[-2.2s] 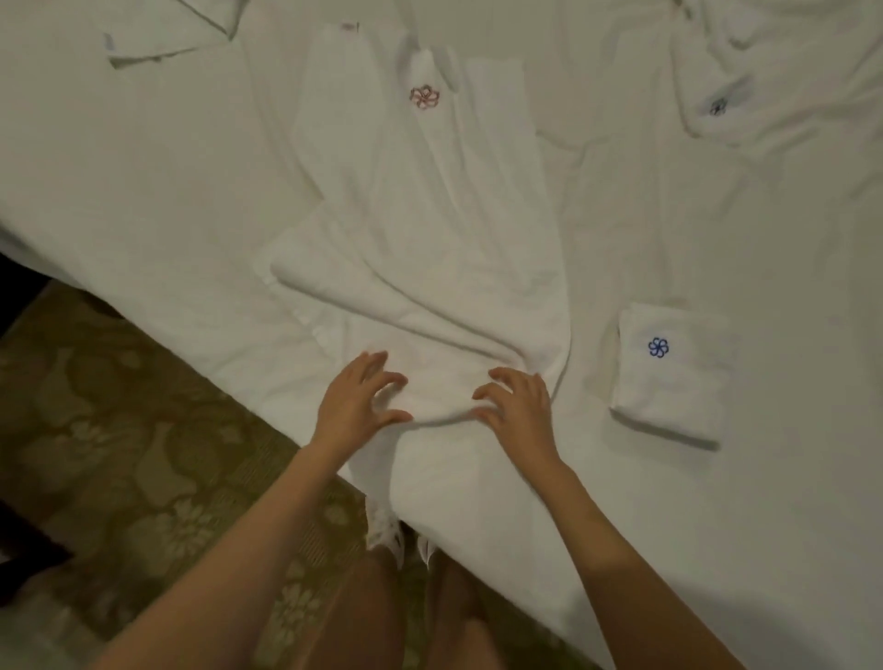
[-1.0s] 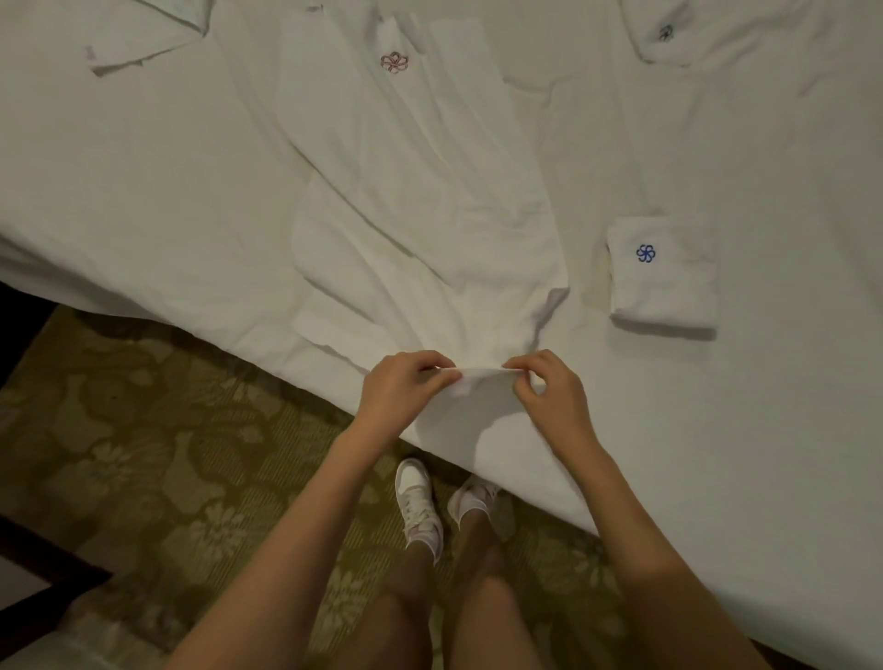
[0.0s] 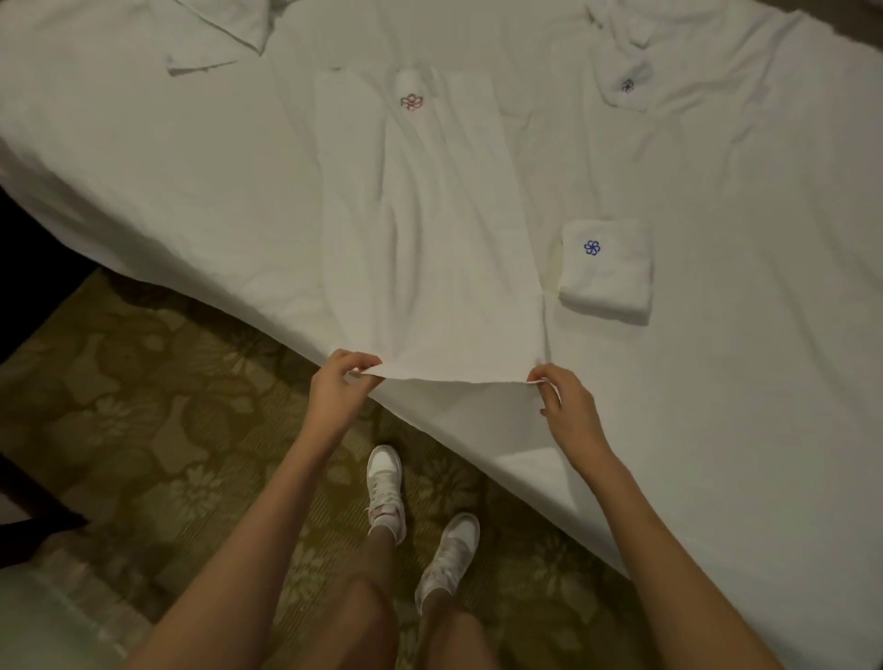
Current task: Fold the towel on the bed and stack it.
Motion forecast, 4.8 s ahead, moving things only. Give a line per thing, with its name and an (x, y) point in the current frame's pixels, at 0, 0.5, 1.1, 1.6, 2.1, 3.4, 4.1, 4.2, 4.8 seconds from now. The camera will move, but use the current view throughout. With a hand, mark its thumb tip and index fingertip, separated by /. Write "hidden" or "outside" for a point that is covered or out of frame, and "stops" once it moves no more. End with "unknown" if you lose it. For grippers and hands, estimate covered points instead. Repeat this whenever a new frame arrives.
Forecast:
white towel with red flower: (430, 238) (422, 240) (419, 196) (402, 152) (418, 140) (410, 136) outside outside outside
left hand: (382, 369)/(384, 363) (371, 378)/(359, 381) (332, 316)/(335, 319) (328, 124)/(325, 134) (340, 54)/(337, 62) (322, 81)/(324, 71) outside outside outside
right hand: (544, 382)/(526, 383) (558, 381)/(542, 382) (546, 306)/(542, 308) (493, 153)/(498, 148) (490, 75)/(487, 77) (478, 73)/(479, 75) outside outside outside

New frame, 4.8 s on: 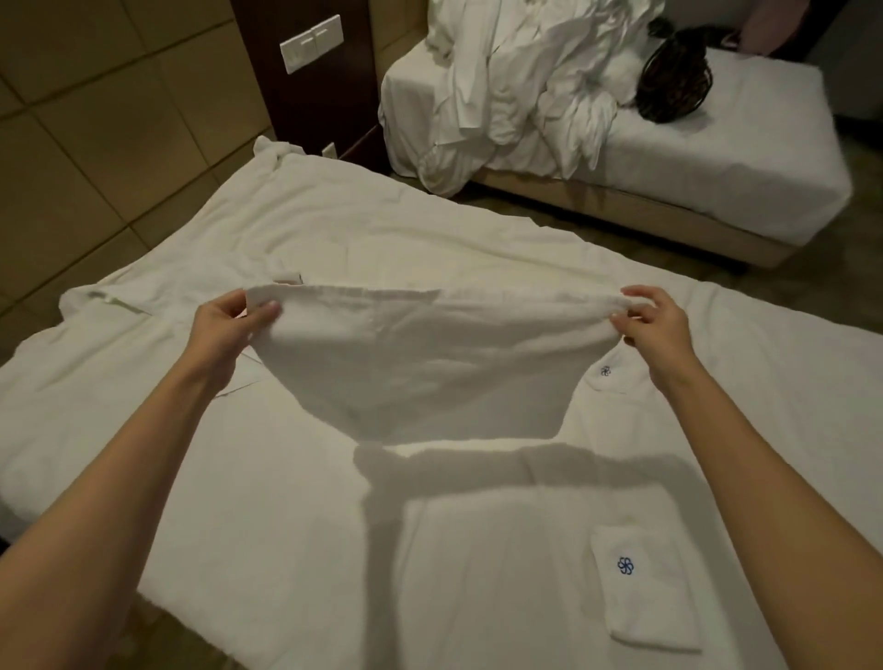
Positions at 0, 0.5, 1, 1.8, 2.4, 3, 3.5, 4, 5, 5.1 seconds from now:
white towel with red flower: (444, 362) (440, 365) (433, 518) (430, 501) (431, 501) (386, 494) (378, 499) (424, 487) (658, 587) (691, 598)
left hand: (280, 307)/(283, 288) (265, 312)/(274, 304) (291, 546)/(293, 537) (318, 460)/(321, 459) (329, 473)/(329, 480) (331, 474)/(330, 466) (321, 464)/(340, 485) (396, 478)/(403, 462) (603, 567)/(618, 581) (624, 573)/(638, 579)
right hand: (613, 312)/(621, 292) (619, 361)/(622, 348) (584, 561)/(585, 555) (541, 459)/(543, 452) (519, 476)/(531, 473) (395, 471)/(400, 459) (310, 499)/(319, 487) (445, 490)/(460, 475) (722, 593)/(735, 583) (762, 613)/(772, 605)

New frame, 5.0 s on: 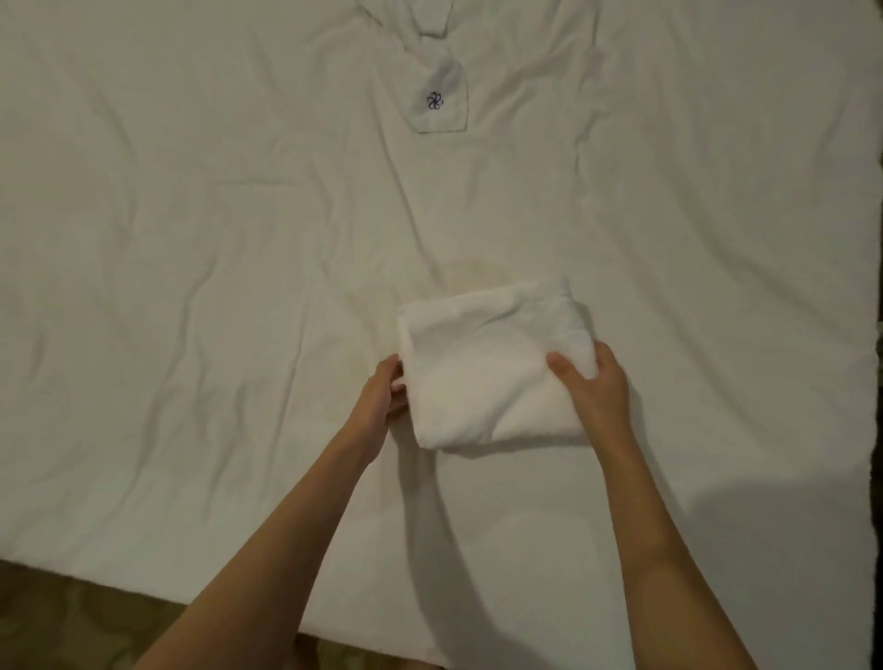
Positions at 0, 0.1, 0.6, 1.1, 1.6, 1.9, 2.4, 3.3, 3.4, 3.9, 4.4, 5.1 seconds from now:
white towel with red flower: (497, 367) (539, 370) (591, 387) (600, 394) (593, 413) stops
folded white washcloth with blue flower: (430, 364) (430, 364) (447, 348) (423, 319) (406, 313) stops
white washcloth with dark blue flower: (428, 62) (428, 62) (428, 62) (428, 62) (428, 62) (421, 58) (420, 73) (595, 191) (630, 212) (603, 236) (491, 254) outside
left hand: (401, 358)/(423, 370) (428, 358)/(447, 362) (425, 374)/(445, 347) (400, 332)/(381, 280) (350, 232)/(336, 179) (352, 239)/(341, 187) (334, 205)/(337, 184) (558, 177)/(544, 146) (544, 216)/(481, 210) (415, 210)/(398, 254) (484, 182)/(520, 164) outside
right hand: (549, 356)/(573, 342) (594, 368)/(614, 356) (629, 412)/(667, 406) (570, 349)/(588, 325) (435, 171)/(445, 145) (435, 121)/(441, 106) (459, 106)/(448, 79) outside outside outside (550, 175)/(536, 146) unknown

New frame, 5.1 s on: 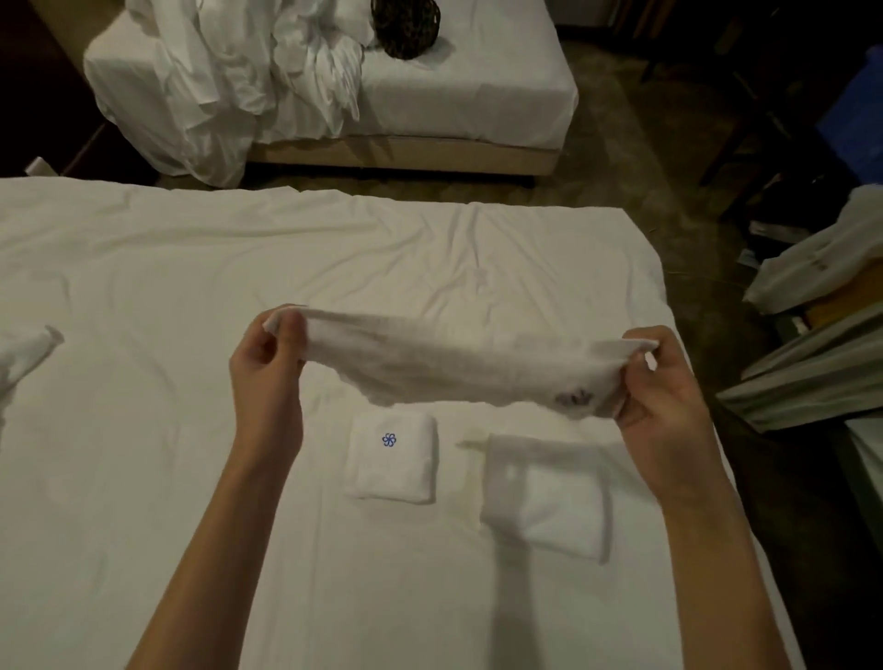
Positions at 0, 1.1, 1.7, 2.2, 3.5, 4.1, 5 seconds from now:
white washcloth with dark blue flower: (462, 366) (473, 407) (447, 392) (480, 406) (501, 468) (440, 495) (393, 447)
left hand: (294, 315)/(313, 317) (493, 331)/(485, 337) (444, 328)/(440, 329) (420, 319)/(400, 339) (451, 447)/(468, 406) (402, 437)/(406, 459) (372, 471)/(374, 430)
right hand: (629, 348)/(614, 354) (505, 391)/(519, 385) (486, 430)/(483, 422) (539, 350)/(568, 323) (535, 489)/(536, 439) (473, 470)/(477, 442) (408, 471)/(411, 441)

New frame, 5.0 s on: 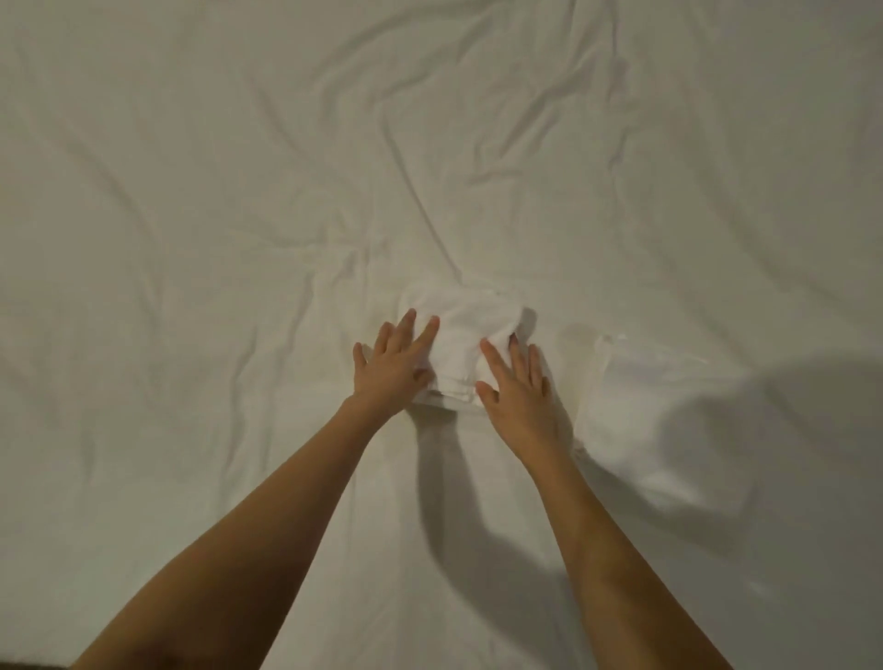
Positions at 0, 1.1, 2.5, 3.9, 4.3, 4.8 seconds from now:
left hand: (429, 371)/(433, 315) outside outside outside unknown
right hand: (481, 380)/(486, 338) (55, 630)/(94, 529) outside unknown

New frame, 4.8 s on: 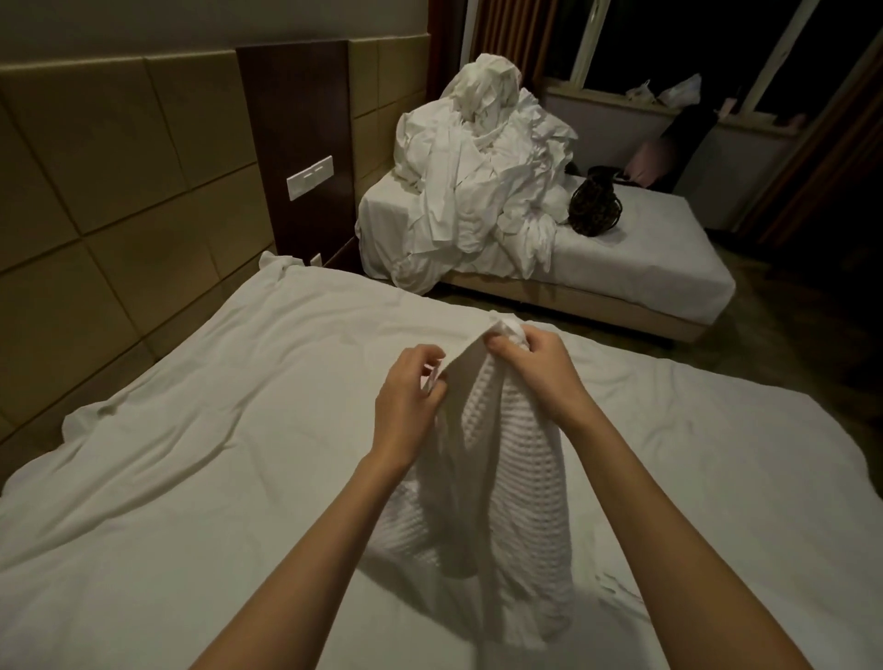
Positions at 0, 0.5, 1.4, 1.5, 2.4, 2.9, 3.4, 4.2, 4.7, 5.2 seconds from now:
white waffle-textured towel: (490, 477) (492, 448) (476, 506) (470, 508) (497, 506) (514, 505) (490, 503) (452, 468) (419, 428) (429, 434)
left hand: (441, 378)/(443, 360) (427, 414)/(425, 423) (470, 443)/(464, 455) (458, 429)/(457, 435) (513, 427)/(511, 431) (533, 437)/(533, 437) (500, 428)/(500, 455) (449, 358)/(455, 364) (406, 328)/(415, 332) (362, 302)/(376, 303)
right hand: (488, 336)/(488, 348) (546, 330)/(560, 326) (512, 395)/(513, 395) (516, 400)/(524, 393) (529, 427)/(536, 405) (510, 508)/(517, 501) (551, 441)/(542, 436) (515, 507)/(535, 486) (474, 478)/(479, 466) (560, 431)/(578, 442)

